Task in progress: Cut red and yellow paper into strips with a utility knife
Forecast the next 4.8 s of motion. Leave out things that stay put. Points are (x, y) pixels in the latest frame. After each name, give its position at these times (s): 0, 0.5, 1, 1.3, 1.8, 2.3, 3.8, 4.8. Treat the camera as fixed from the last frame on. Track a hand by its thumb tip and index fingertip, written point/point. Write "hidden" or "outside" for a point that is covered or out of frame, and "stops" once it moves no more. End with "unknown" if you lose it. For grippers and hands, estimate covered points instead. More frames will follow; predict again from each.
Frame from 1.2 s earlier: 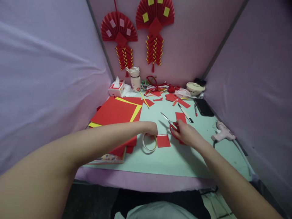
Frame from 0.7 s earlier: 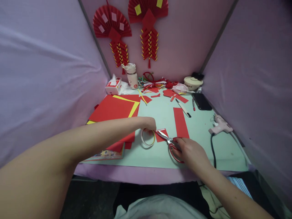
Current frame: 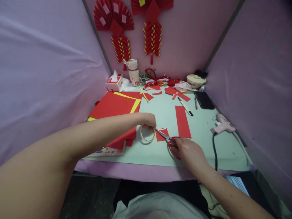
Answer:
roll of white tape: (147, 133) (144, 117) (127, 113) (118, 111) stops
red-handled scissors: (169, 141) (172, 137) (164, 105) (166, 107) stops
left hand: (154, 129)/(151, 129) (149, 110)/(151, 108) (128, 104)/(128, 105) (137, 119)/(137, 116) (161, 138)/(159, 131) (158, 130)/(156, 127) (158, 134)/(160, 127) (156, 130)/(156, 129)
right hand: (174, 144)/(175, 145) (176, 143)/(176, 139) (168, 108)/(169, 108) (167, 122)/(165, 119) (167, 135)/(168, 132) (164, 129)/(164, 130) (171, 132)/(167, 131) (170, 132)/(167, 133)

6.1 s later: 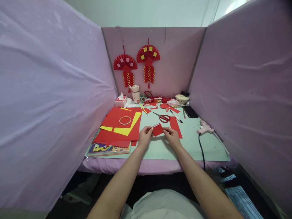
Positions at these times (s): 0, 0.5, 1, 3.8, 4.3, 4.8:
small red card with taped edges: (157, 130) (156, 129) (156, 130) (167, 131) (165, 129) (161, 125)
thin yellow paper strip: (144, 110) (144, 110) (144, 110) (144, 110) (142, 107) (151, 100)
left hand: (154, 128)/(153, 129) (152, 127)/(152, 129) (152, 125)/(157, 132) (167, 138)/(169, 139) (165, 134)/(167, 137) (162, 130)/(164, 133)
right hand: (163, 130)/(161, 128) (162, 130)/(162, 130) (165, 130)/(164, 130) (151, 104)/(153, 104) (150, 109)/(152, 109) (157, 102)/(158, 102)

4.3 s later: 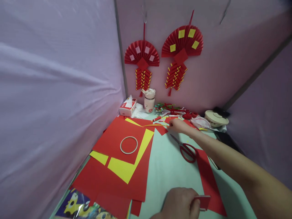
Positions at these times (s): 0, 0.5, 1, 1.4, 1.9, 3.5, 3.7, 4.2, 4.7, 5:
small red card with taped edges: (203, 202) (198, 196) (186, 176) (188, 179) (203, 166) hidden hidden (206, 175) (206, 175) (208, 167)
yellow paper sheet: (128, 168) (128, 168) (128, 168) (128, 168) (128, 168) (138, 151) (140, 151) (159, 121) (235, 157) (195, 193)
thin yellow paper strip: (156, 125) (172, 117) stops
left hand: (198, 203)/(199, 206) (193, 194)/(195, 198) (177, 167)/(182, 172) (176, 167)/(181, 171) (201, 206)/(204, 206) (134, 154)/(136, 145) (135, 154)/(136, 146) (134, 151)/(134, 142) (132, 146)/(137, 137) (168, 195)/(164, 171)
right hand: (168, 128)/(170, 128) (180, 119)/(180, 118) (184, 158)/(185, 161) (189, 171)/(194, 171) (204, 156)/(212, 163) (146, 135)/(149, 131) (149, 133)/(152, 132) (175, 98)/(175, 96) (249, 100)/(253, 101) (212, 134)/(214, 134)

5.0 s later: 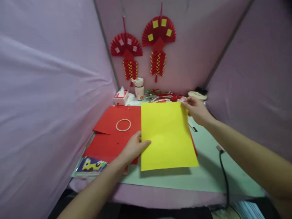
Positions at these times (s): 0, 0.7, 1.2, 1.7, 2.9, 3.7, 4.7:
red-handled scissors: (173, 121) (175, 120) (180, 115) stops
small red card with taped edges: (183, 127) (188, 122) (192, 116) (194, 121) stops
yellow paper sheet: (167, 134) (164, 157) (172, 150) (167, 144) (170, 138) stops
long red paper rectangle: (191, 143) (194, 140) (196, 136) (198, 133) stops
left hand: (152, 142)/(151, 133) (156, 154)/(150, 148) (164, 149)/(157, 142) (160, 144)/(154, 138) (164, 162)/(165, 165) (176, 157)/(175, 163) (181, 157)/(180, 161)
right hand: (182, 102)/(185, 102) (182, 137)/(176, 127) (187, 129)/(182, 124) (196, 168)/(190, 165) (188, 162)/(186, 163) (189, 160)/(189, 163) (191, 159)/(192, 162)

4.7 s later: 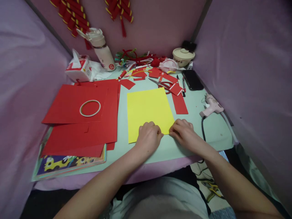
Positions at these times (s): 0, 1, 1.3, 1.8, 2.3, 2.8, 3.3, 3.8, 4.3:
left hand: (160, 132)/(159, 137) (161, 131)/(158, 136) (167, 131)/(159, 133) (168, 130)/(159, 131) (168, 130)/(159, 131) (169, 131)/(159, 131) (168, 131)/(158, 131) (168, 130)/(159, 130) (151, 137)/(149, 139)
right hand: (171, 132)/(171, 135) (176, 130)/(177, 135) (176, 130)/(177, 134) (181, 128)/(180, 131) (178, 130)/(178, 133) (178, 130)/(180, 134) (187, 129)/(182, 127) (175, 144)/(169, 135) (173, 144)/(169, 135)

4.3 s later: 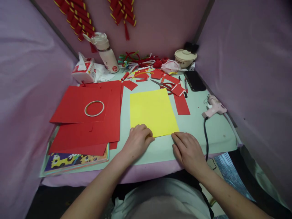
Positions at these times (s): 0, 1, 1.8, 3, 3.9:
left hand: (152, 137)/(151, 139) (151, 135)/(149, 138) (151, 135)/(149, 138) (144, 137)/(144, 140) (144, 136)/(143, 138)
right hand: (174, 144)/(171, 135) (163, 150)/(161, 138) (161, 149)/(160, 136) (154, 151)/(153, 138) (148, 155)/(148, 141)

